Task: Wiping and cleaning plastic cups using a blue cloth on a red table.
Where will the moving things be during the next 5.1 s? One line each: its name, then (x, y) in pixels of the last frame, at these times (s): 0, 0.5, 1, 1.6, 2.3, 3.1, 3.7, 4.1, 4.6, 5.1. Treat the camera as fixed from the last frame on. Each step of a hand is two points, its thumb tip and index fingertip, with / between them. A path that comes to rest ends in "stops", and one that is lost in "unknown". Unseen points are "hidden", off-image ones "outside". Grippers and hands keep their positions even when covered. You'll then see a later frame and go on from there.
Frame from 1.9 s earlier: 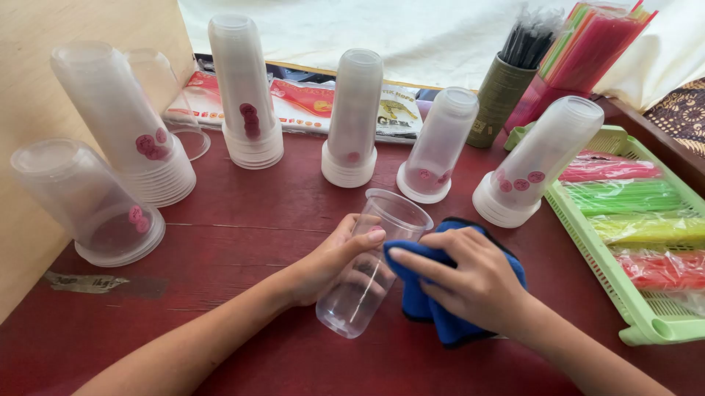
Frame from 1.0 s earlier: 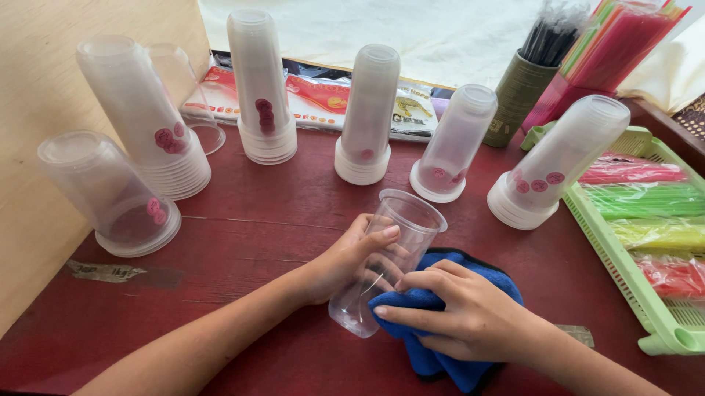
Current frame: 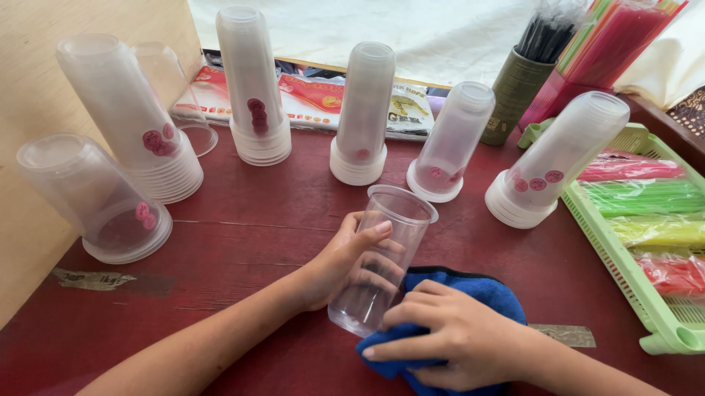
clear plastic cup with pink sticker: (380, 262) (381, 250) (383, 252) (389, 260) (412, 241) (395, 249) (401, 243) (399, 238) (394, 237) (399, 231)
blue cloth: (449, 328) (478, 278) (458, 289) (448, 305) (461, 288) (461, 276) stops
left hand: (386, 225)/(383, 224) (403, 272)/(389, 191) (407, 263)/(380, 191) (410, 277)/(400, 208) (413, 290)/(391, 197) (383, 244)/(409, 232) (409, 261)/(393, 236) (389, 228)/(402, 241) (389, 223)/(385, 213) (404, 251)/(392, 209)
right hand: (401, 365)/(366, 354) (493, 248)/(511, 218) (497, 282)/(470, 217) (470, 258)/(471, 236) (485, 235)/(483, 214) (477, 220)/(473, 198) (472, 215)/(473, 196) stops

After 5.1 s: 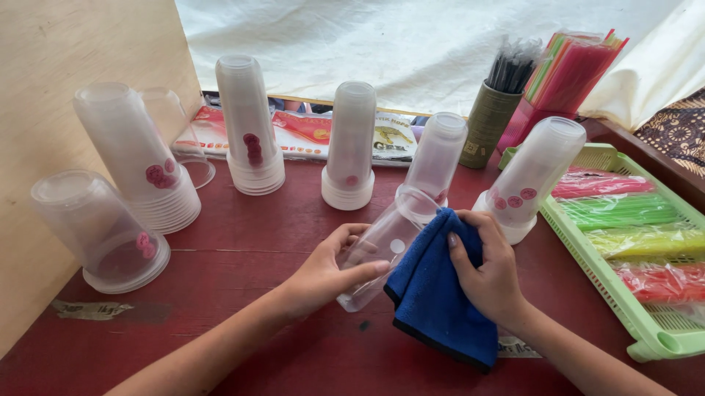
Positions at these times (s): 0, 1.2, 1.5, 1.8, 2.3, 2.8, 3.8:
clear plastic cup with pink sticker: (386, 251) (388, 260) (388, 272) (380, 273) (361, 254) (326, 213) (383, 261)
blue cloth: (442, 291) (450, 282) (451, 288) (444, 295) (439, 293) (404, 302) (435, 336)
left hand: (390, 269)/(378, 231) (361, 250)/(389, 250) (354, 243)/(399, 256) (374, 243)/(397, 256) (343, 221)/(394, 250) (293, 183)/(356, 205) (361, 238)/(391, 251)
right hand: (450, 234)/(453, 214) (479, 232)/(476, 202) (466, 238)/(462, 209) (455, 248)/(453, 223) (448, 244)/(444, 222) (392, 355)/(365, 287) (436, 273)/(400, 247)

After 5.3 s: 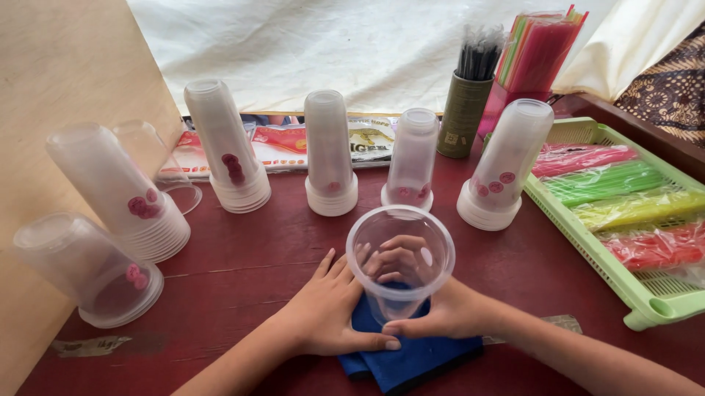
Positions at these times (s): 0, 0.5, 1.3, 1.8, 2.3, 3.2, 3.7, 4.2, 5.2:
clear plastic cup with pink sticker: (399, 270) (402, 267) (400, 287) (396, 243) (386, 241) (370, 235) (360, 232) (356, 237) (367, 257)
left hand: (392, 347)/(383, 252) (394, 347)/(383, 255) (391, 354)/(393, 260) (399, 313)/(333, 219) (398, 296)/(389, 241) (385, 290)/(353, 222) (363, 277)/(331, 211) (366, 276)/(328, 211) (365, 296)/(322, 219)
right hand: (388, 333)/(384, 249) (396, 327)/(377, 288) (402, 345)/(380, 269) (401, 262)/(412, 228) (423, 234)/(391, 228) (407, 295)/(404, 215) (399, 311)/(401, 233) (398, 312)/(396, 247) (388, 311)/(398, 266)

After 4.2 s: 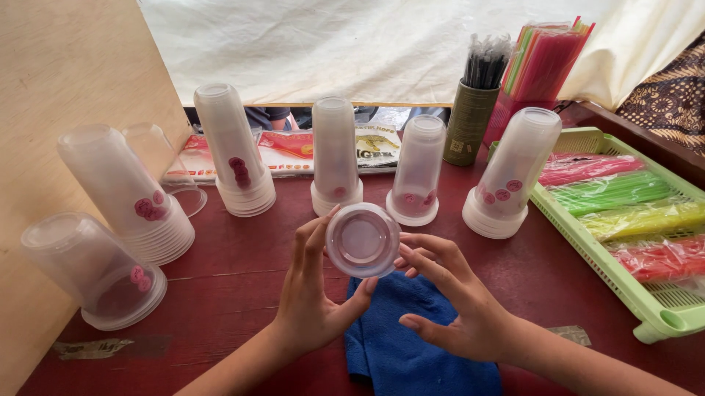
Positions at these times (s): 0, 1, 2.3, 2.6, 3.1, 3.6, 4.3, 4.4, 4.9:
clear plastic cup with pink sticker: (363, 242) (374, 262) (380, 253) (381, 254) (380, 254) (379, 254) (374, 272) stops
left hand: (372, 281)/(336, 215) (371, 301)/(329, 222) (383, 304)/(337, 230) (383, 305)/(337, 231) (382, 306)/(336, 227) (379, 298)/(334, 219) (366, 285)/(337, 211) stops
right hand: (405, 318)/(404, 252) (394, 318)/(406, 271) (396, 314)/(411, 255) (397, 315)/(410, 256) (396, 316)/(413, 255) (397, 326)/(412, 257) (413, 359)/(389, 265) stops

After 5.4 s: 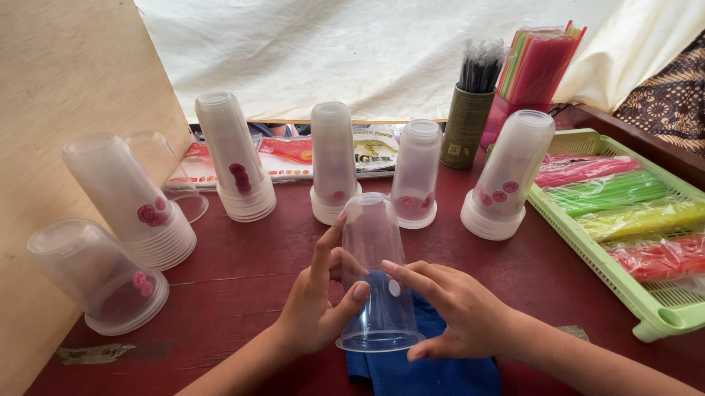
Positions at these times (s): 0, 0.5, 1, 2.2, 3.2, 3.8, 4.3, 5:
clear plastic cup with pink sticker: (374, 274) (377, 270) (376, 259) (398, 290) (357, 263) (393, 224) (378, 231) (375, 243)
left hand: (366, 286)/(342, 216) (344, 270)/(344, 216) (341, 252)/(342, 214) (388, 315)/(365, 238) (345, 306)/(362, 269) (355, 274)/(351, 239) (378, 276)/(360, 263) (385, 295)/(339, 222)
right hand: (409, 359)/(388, 265) (420, 348)/(392, 256) (408, 337)/(388, 252) (409, 300)/(431, 240) (410, 326)/(409, 255) (429, 306)/(433, 228) (426, 312)/(423, 229) (453, 320)/(413, 234)

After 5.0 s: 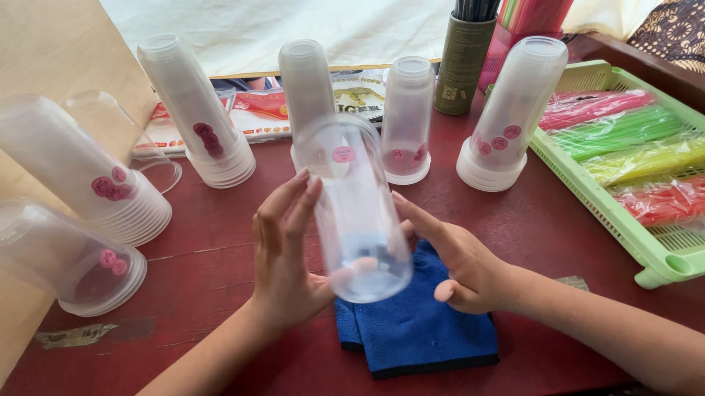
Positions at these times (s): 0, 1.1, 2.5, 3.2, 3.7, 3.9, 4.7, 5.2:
clear plastic cup with pink sticker: (355, 209) (323, 202) (254, 134) (130, 14) (143, 13) (152, 43) (179, 97) (180, 100)
left hand: (370, 264)/(312, 188) (302, 238)/(311, 192) (195, 165)/(156, 146) (240, 185)/(188, 156) (235, 188)/(186, 156) (236, 190)/(188, 157) (221, 185)/(180, 141) (226, 187)/(183, 144)
right hand: (443, 292)/(398, 195) (403, 269)/(388, 217) (270, 186)/(276, 137) (93, 25)/outside (114, 69)/(180, 3) (128, 98)/(183, 31) (172, 110)/(192, 71) (184, 105)/(193, 75)

